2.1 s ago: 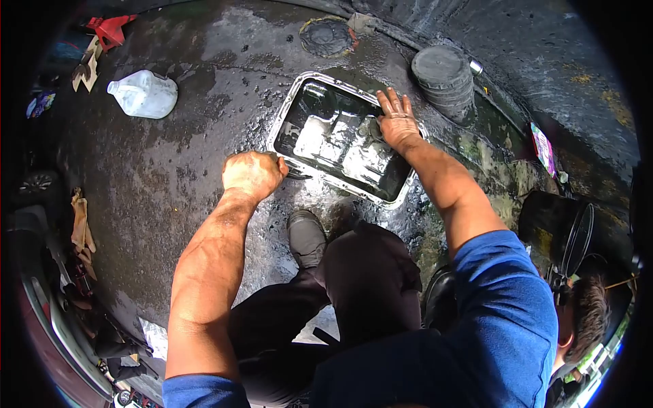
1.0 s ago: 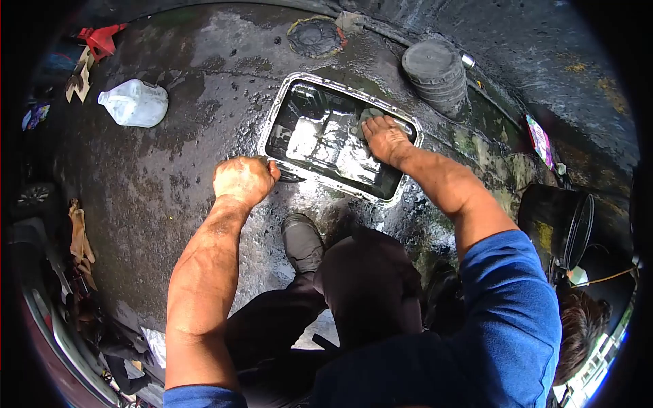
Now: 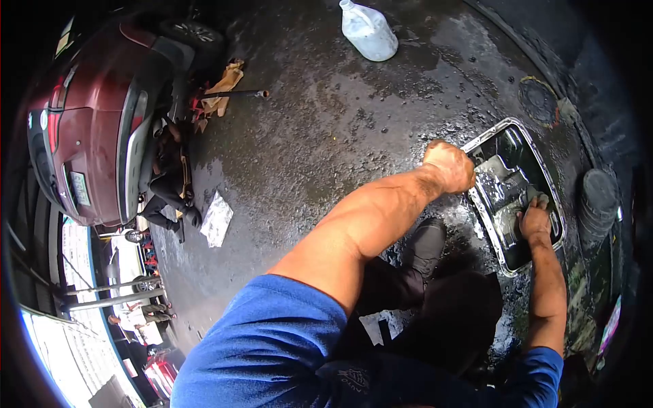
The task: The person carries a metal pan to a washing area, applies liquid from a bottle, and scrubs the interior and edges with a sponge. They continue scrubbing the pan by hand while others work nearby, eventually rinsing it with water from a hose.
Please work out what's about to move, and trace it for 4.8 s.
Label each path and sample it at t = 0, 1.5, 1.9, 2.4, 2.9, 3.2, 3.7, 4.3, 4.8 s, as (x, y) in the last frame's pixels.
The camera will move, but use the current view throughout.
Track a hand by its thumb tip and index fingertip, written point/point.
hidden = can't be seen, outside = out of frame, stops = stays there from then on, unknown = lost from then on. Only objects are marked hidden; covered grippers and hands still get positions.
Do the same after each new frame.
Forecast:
dark green scouring pad: (532, 199) (539, 196) (538, 196) (536, 191) (538, 195) (539, 197) (535, 179) (539, 185) (536, 196)
right hand: (527, 211)/(539, 197) (549, 191)/(550, 195) (546, 196)/(547, 201) (541, 194)/(541, 198) (549, 203)/(555, 205) (540, 199)/(542, 200) (540, 183)/(545, 180) (543, 193)/(541, 185) (537, 201)/(540, 190)

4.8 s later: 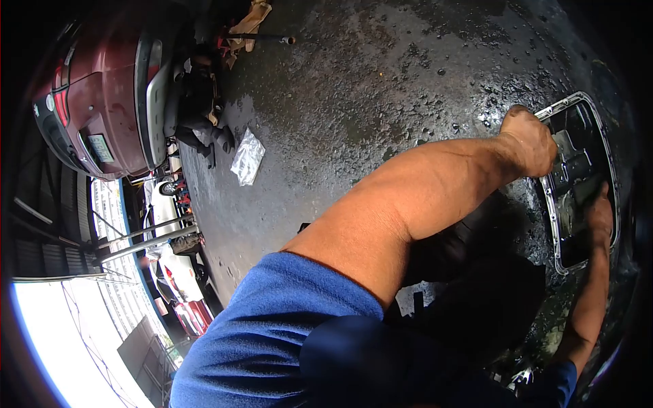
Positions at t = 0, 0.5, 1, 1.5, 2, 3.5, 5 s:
dark green scouring pad: (592, 191) (601, 192) (597, 202) (598, 202) (602, 222) (583, 116) (571, 114)
right hand: (594, 199)/(598, 188) (602, 202)/(605, 193) (599, 217)/(600, 205) (616, 218)/(620, 207) (596, 228)/(597, 229) (586, 129)/(591, 127) (570, 123)/(574, 117)

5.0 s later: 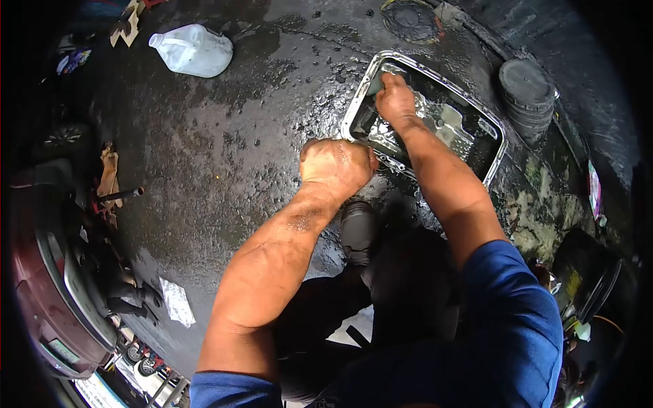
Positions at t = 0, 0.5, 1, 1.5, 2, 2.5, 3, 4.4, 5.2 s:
dark green scouring pad: (379, 84) (362, 123) (375, 139) (383, 122) (353, 132) (361, 126) (366, 117) (406, 154) (464, 177)
right hand: (382, 92)/(383, 83) (375, 119)/(370, 112) (389, 148)/(384, 142) (398, 131)/(389, 123) (363, 134)/(354, 125) (373, 133)/(367, 125) (376, 122)/(368, 112) (406, 154)/(409, 156) (461, 186)/(460, 184)

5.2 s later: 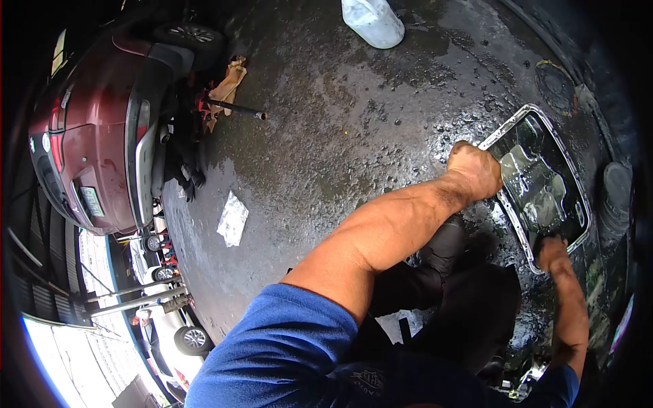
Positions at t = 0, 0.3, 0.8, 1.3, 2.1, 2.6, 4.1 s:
dark green scouring pad: (545, 244) (568, 212) (534, 211) (582, 167) (493, 153) (549, 225) (515, 180)
right hand: (540, 249)/(539, 248) (563, 215)/(564, 217) (547, 217)/(546, 209) (582, 178)/(584, 175) (495, 157)/(496, 154) (544, 233)/(543, 226) (514, 187)/(513, 181)

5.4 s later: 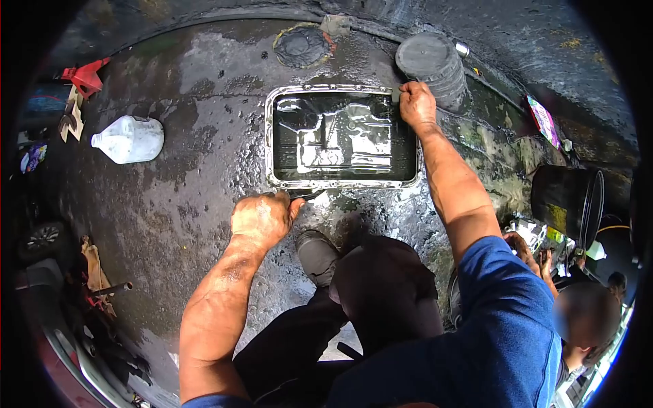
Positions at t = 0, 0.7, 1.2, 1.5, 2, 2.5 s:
dark green scouring pad: (397, 96) (279, 163) (438, 149) (391, 136) (381, 164) (449, 129)
small cleaning brush: hidden hidden (361, 117) (350, 125) (352, 140) (394, 132)
left hand: (302, 203)/(278, 208) (300, 200)/(279, 198) (359, 136)/(365, 123) (350, 143)/(350, 135) (354, 154)/(353, 150) (390, 128)/(394, 129)
right hand: (405, 90)/(403, 88) (296, 166)/(289, 163) (447, 147)/(441, 129) (400, 147)/(395, 121) (385, 172)/(377, 163) (450, 116)/(444, 103)

